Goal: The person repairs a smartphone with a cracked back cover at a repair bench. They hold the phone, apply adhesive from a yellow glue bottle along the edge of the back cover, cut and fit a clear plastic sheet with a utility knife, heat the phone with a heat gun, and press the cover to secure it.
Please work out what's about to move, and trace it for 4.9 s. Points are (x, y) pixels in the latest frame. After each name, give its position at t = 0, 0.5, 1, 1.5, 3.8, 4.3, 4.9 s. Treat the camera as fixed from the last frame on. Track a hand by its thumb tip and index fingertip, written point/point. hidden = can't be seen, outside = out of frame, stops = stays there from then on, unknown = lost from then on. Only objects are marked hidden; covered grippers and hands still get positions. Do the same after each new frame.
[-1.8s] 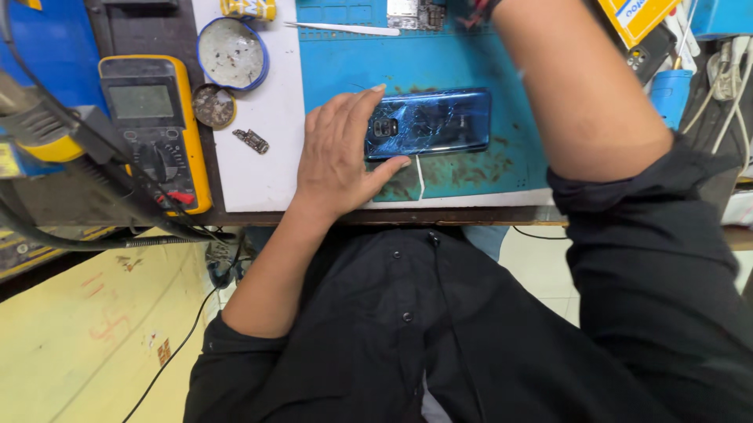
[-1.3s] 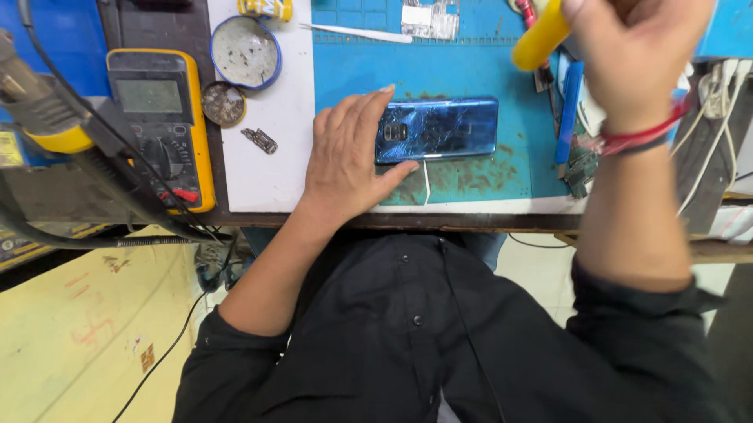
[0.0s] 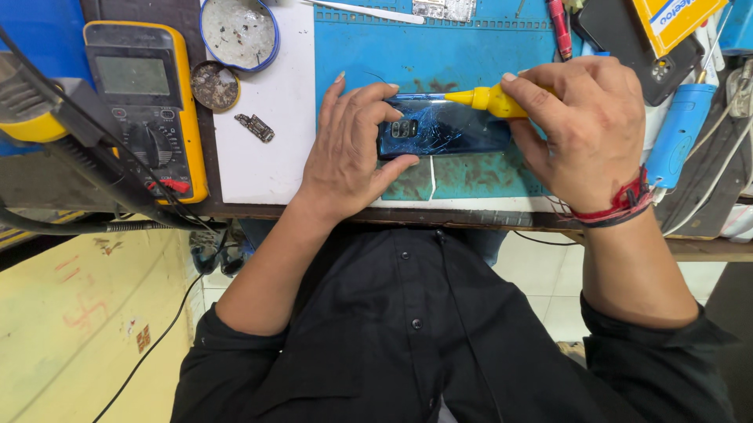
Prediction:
blue smartphone with cracked back: (445, 125) (446, 121) (445, 121) (443, 121) (437, 122) (425, 128) (421, 127)
yellow glue bottle: (508, 101) (525, 99) (550, 102) (577, 105) hidden hidden outside
blue utility knife: (601, 55) (601, 55) (601, 55) (601, 55) hidden (585, 99) (510, 168)
left hand: (414, 163)/(391, 115) (414, 161)/(391, 115) (411, 159)/(385, 117) (408, 159)/(382, 117) (409, 166)/(389, 100) (373, 155)/(379, 104) (420, 185)/(428, 172)
right hand: (526, 119)/(511, 87) (552, 118)/(534, 89) (578, 129)/(561, 100) (602, 135)/(592, 108) unknown

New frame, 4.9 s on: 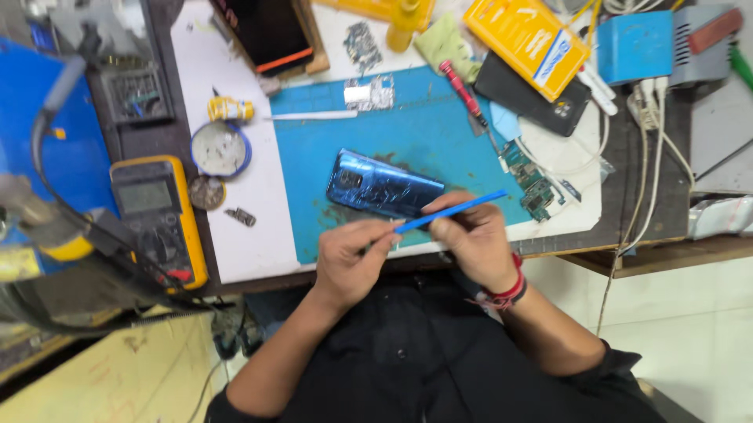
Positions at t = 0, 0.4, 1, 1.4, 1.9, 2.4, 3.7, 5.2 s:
blue utility knife: (449, 211) (611, 197) (466, 186) (460, 169) (423, 151) (423, 152) (479, 193) (491, 158)
left hand: (396, 235)/(400, 223) (368, 237)/(369, 225) (371, 216)/(336, 180) (419, 244)/(338, 164) (430, 249)/(344, 167) (434, 250)/(347, 167) (426, 243)/(339, 160) (423, 238)/(337, 159)
right hand: (433, 222)/(430, 213) (584, 173)/(571, 163) (443, 174)/(440, 157) (431, 157)/(434, 144) (386, 151)/(384, 137) (388, 149)/(386, 138) (440, 185)/(440, 176) (463, 182)/(456, 181)

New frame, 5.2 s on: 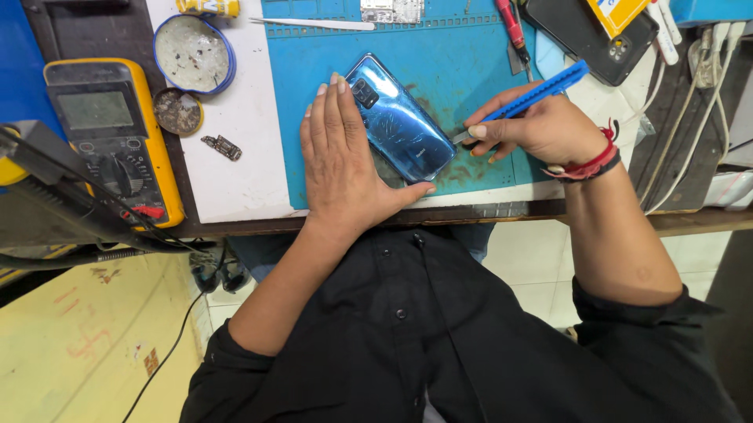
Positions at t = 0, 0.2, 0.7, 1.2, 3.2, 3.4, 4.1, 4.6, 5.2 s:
blue utility knife: (526, 101) (523, 94) (499, 69) (493, 74) (493, 74) (493, 74) (493, 74) (495, 49) (532, 86)
left hand: (428, 187)/(339, 83) (425, 187)/(338, 82) (420, 185)/(315, 95) (422, 188)/(330, 98) (416, 185)/(352, 103) (414, 187)/(371, 105) (413, 167)/(431, 119) (413, 146)/(439, 96) (407, 175)/(431, 113)
right hand: (480, 127)/(471, 125) (477, 128)/(468, 124) (499, 52)/(516, 44) outside (420, 2)/outside (500, 84)/(543, 49) (501, 102)/(522, 82) (460, 93)/(504, 59) (474, 100)/(476, 93)

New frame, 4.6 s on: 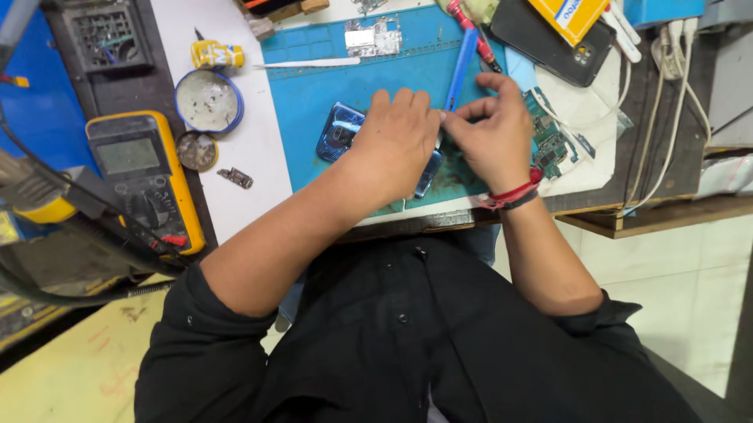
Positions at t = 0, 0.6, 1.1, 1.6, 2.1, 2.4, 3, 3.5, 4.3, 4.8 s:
blue smartphone with cracked back: (380, 149) (376, 147) (375, 156) (371, 168) (369, 172) (367, 165) (366, 165) (366, 163) (368, 158) (363, 151)
blue utility knife: (460, 73) (495, 99) (509, 104) (510, 138) (514, 155) (518, 148) (517, 153) (520, 159) (509, 111) (449, 94)
left hand: (407, 166)/(425, 119) (403, 193)/(418, 134) (405, 198)/(418, 142) (405, 195)/(408, 163) (406, 186)/(409, 160) (406, 175)/(421, 151) (411, 177)/(422, 151) (419, 170)/(421, 146) (412, 167)/(421, 135) (405, 165)/(401, 113)
right hand: (444, 114)/(480, 80) (458, 119)/(458, 112) (462, 135)/(459, 124) (458, 156)/(460, 145) (461, 160)/(470, 146) (463, 154)/(473, 140) (461, 159)/(470, 146) (467, 160)/(477, 149) (465, 136)/(465, 123) (468, 42)/(496, 27)

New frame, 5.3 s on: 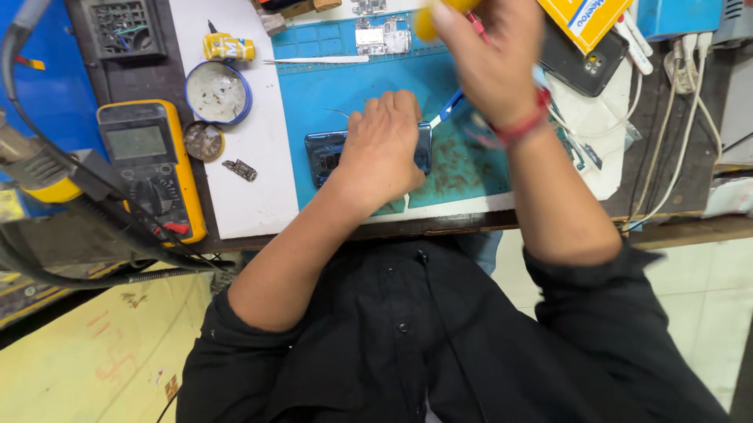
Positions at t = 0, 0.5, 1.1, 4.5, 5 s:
blue smartphone with cracked back: (368, 154) (369, 157) (371, 156) (380, 171) (378, 163)
yellow glue bottle: hidden (506, 145) (501, 145) outside outside
left hand: (410, 167)/(410, 117) (413, 174)/(413, 119) (416, 176)/(415, 118) (393, 206)/(377, 191) (389, 197)/(371, 182)

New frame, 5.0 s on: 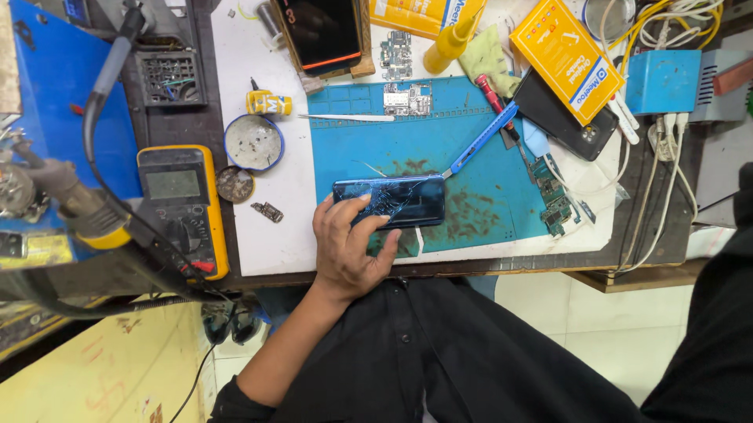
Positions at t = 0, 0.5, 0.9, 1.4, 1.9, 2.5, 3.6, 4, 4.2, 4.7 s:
clear plastic sheet: hidden hidden (438, 207) (475, 127) (497, 132) (504, 132) (494, 141) (475, 162) (499, 137) (495, 141)
left hand: (396, 233)/(381, 219) (403, 233)/(383, 199) (418, 231)/(422, 223) (388, 226)/(359, 157) (393, 227)/(363, 162) (396, 228)/(365, 163) (395, 232)/(363, 201) stops

